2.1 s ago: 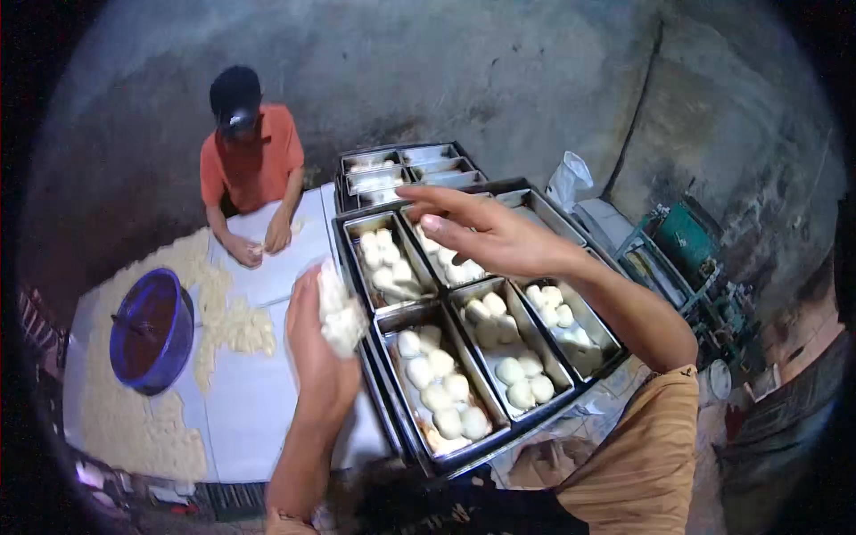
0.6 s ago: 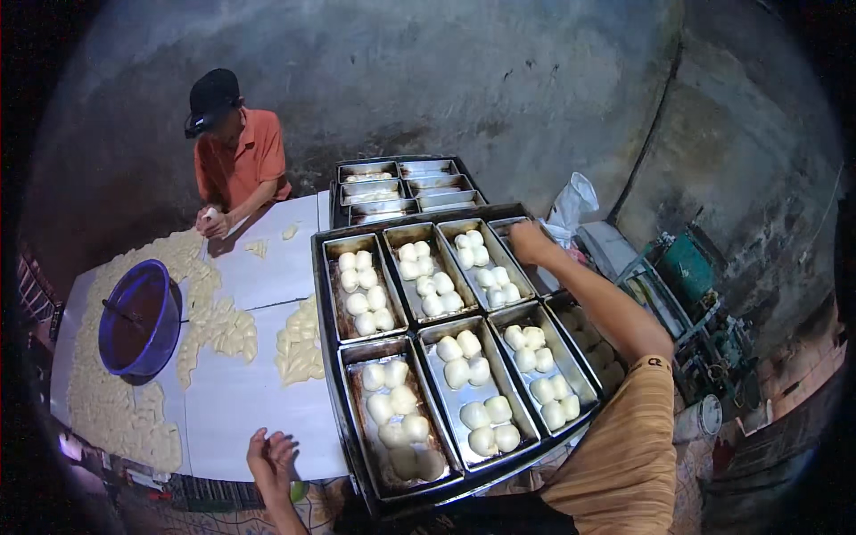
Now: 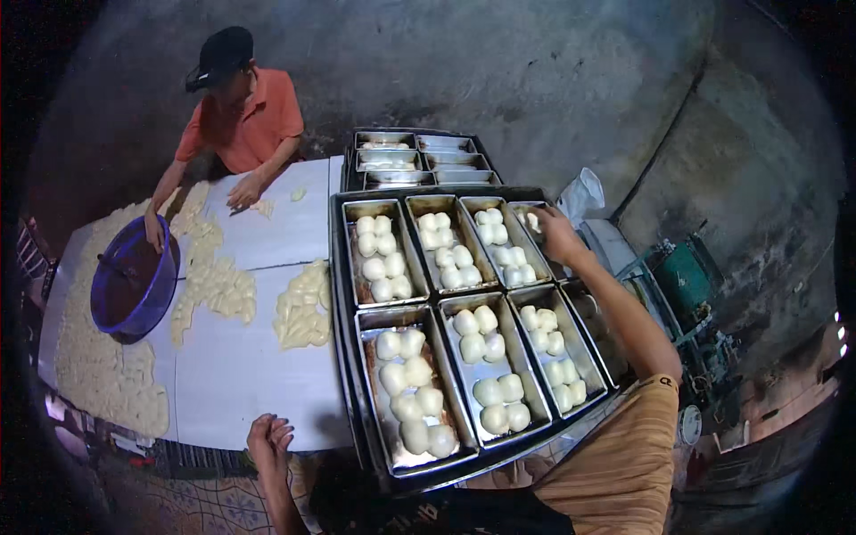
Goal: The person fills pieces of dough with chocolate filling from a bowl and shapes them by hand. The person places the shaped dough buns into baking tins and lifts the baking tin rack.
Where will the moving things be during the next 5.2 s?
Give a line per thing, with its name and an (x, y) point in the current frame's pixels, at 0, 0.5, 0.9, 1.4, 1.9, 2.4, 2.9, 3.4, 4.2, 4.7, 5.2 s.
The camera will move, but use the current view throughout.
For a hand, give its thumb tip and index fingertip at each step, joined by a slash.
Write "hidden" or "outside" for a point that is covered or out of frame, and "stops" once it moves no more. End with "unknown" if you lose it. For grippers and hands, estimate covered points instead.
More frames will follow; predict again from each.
piece of dough: hidden hidden hidden (178, 337) (174, 373) (161, 380) (140, 310) (151, 335) (179, 388) (192, 386) (193, 387)
piece of dough: hidden hidden hidden hidden hidden hidden hidden hidden hidden (137, 344) (138, 377)
left hand: (262, 418)/(270, 414) (224, 381)/(230, 377) (159, 380)/(160, 376) (156, 383)/(156, 379) (149, 364)/(158, 358) (138, 378)/(141, 373) (104, 304)/(124, 300) (115, 310)/(133, 315) (150, 376)/(151, 370) (142, 385)/(134, 367) (138, 385)/(138, 380)
right hand: (542, 234)/(530, 207) outside (206, 388)/(203, 376) (162, 334)/(166, 327) (147, 365)/(142, 350) (131, 370)/(132, 361) (133, 346)/(149, 329) (148, 341)/(154, 335) (149, 371)/(153, 364) (168, 377)/(168, 354) (149, 385)/(148, 378)

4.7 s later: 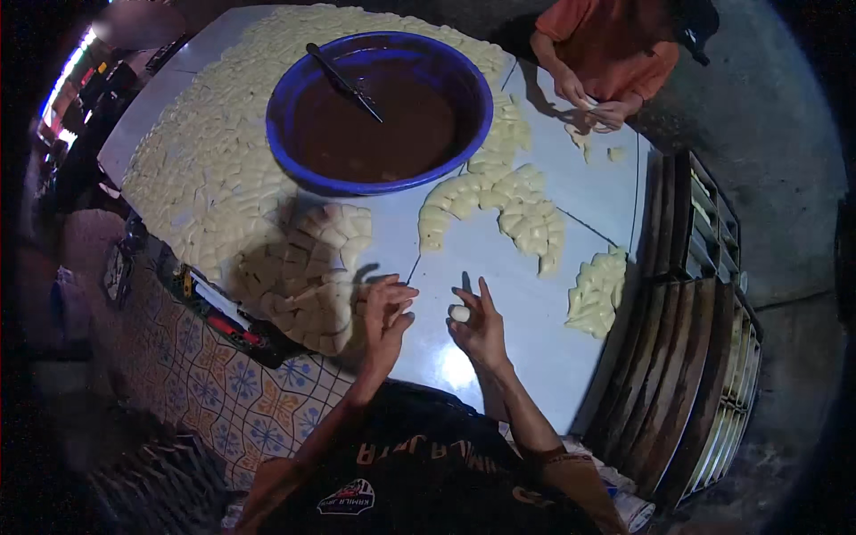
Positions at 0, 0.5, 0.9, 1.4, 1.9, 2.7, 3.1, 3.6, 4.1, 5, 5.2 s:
piece of dough: (431, 241) (407, 298) (447, 323) (489, 251) (452, 143) (476, 338) (459, 346) hidden hidden hidden hidden
piece of dough: hidden hidden hidden hidden hidden hidden hidden hidden (406, 318) (464, 316) (464, 315)
left hand: (410, 313)/(400, 276) (377, 297)/(379, 285) (438, 315)/(443, 305) (394, 210)/(469, 222) (441, 125)/(440, 162) (471, 326)/(470, 318) (450, 334)/(433, 287) (397, 294)/(393, 283) (379, 304)/(386, 294) (442, 313)/(459, 299) (459, 323)/(459, 294)
right hand: (460, 310)/(477, 275) (402, 302)/(407, 292) (448, 309)/(450, 295) (485, 297)/(489, 239) (482, 257)/(491, 228) (477, 327)/(472, 315) (463, 333)/(455, 313) (465, 278)/(463, 264) (405, 315)/(410, 305) (475, 324)/(475, 307) (465, 316)/(466, 300)

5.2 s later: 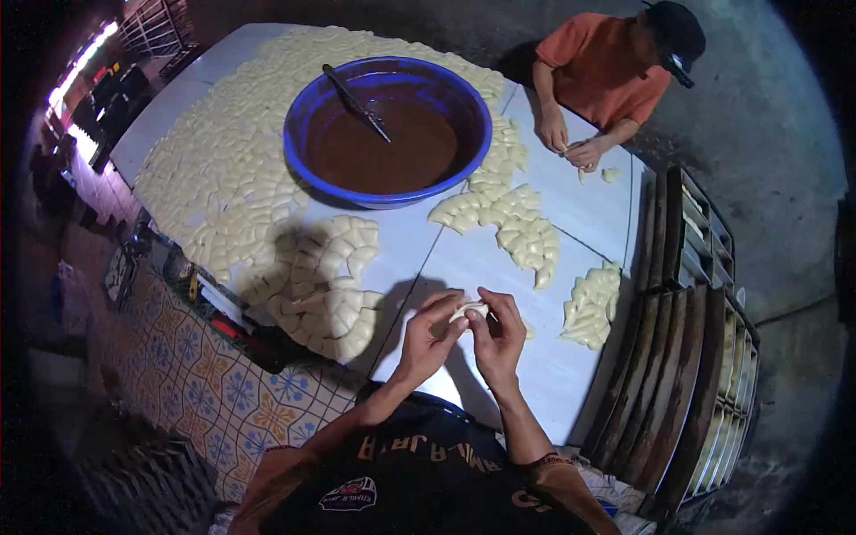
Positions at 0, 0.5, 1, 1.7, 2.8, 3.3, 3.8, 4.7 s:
piece of dough: (468, 310) (483, 290) (370, 192) (468, 253) (473, 332) (478, 336) (489, 318) (489, 318)
piece of dough: (528, 330) (528, 330) (528, 330) (528, 330) (528, 330) (528, 330) (516, 318) (485, 182)
left hand: (463, 316)/(464, 289) (452, 292)/(473, 279) (403, 182)/(397, 185) (459, 263)/(462, 240) (476, 326)/(476, 323) (464, 346)/(467, 310) (441, 314)/(447, 302) (451, 166)/(469, 177)
right hand: (469, 309)/(470, 294) (464, 304)/(465, 259) (480, 262)/(484, 240) (471, 274)/(470, 255) (477, 332)/(477, 315) (481, 343)/(481, 318) (518, 325)/(518, 311) (519, 269)/(501, 227)

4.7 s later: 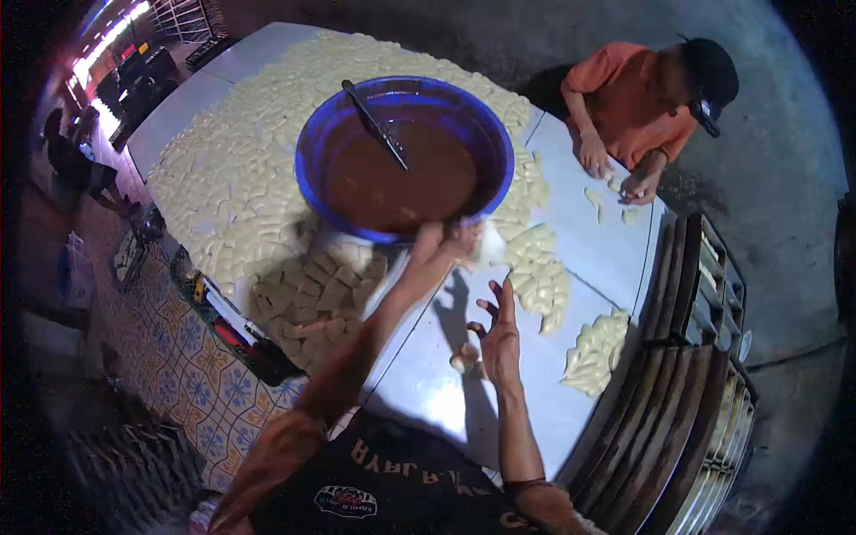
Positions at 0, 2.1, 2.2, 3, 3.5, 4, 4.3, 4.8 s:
piece of dough: (488, 243) (485, 354) (488, 352) hidden hidden hidden hidden hidden
cluster of four dough buns: hidden (470, 355) (474, 352) (710, 527) (746, 437) (741, 445) stops
left hand: (455, 221)/(474, 229) (419, 351)/(420, 340) (418, 352)/(417, 340) (583, 404)/(583, 396) (691, 465)/(689, 458) (686, 476)/(686, 472) (719, 468)/(712, 459) (721, 475)/(717, 474)
right hand: (513, 335)/(503, 281) (494, 363)/(490, 342) (485, 366)/(493, 340) (717, 532)/(735, 506) (753, 433)/(758, 423) (755, 451)/(765, 440) (737, 469)/(733, 471) (735, 473)/(736, 465)

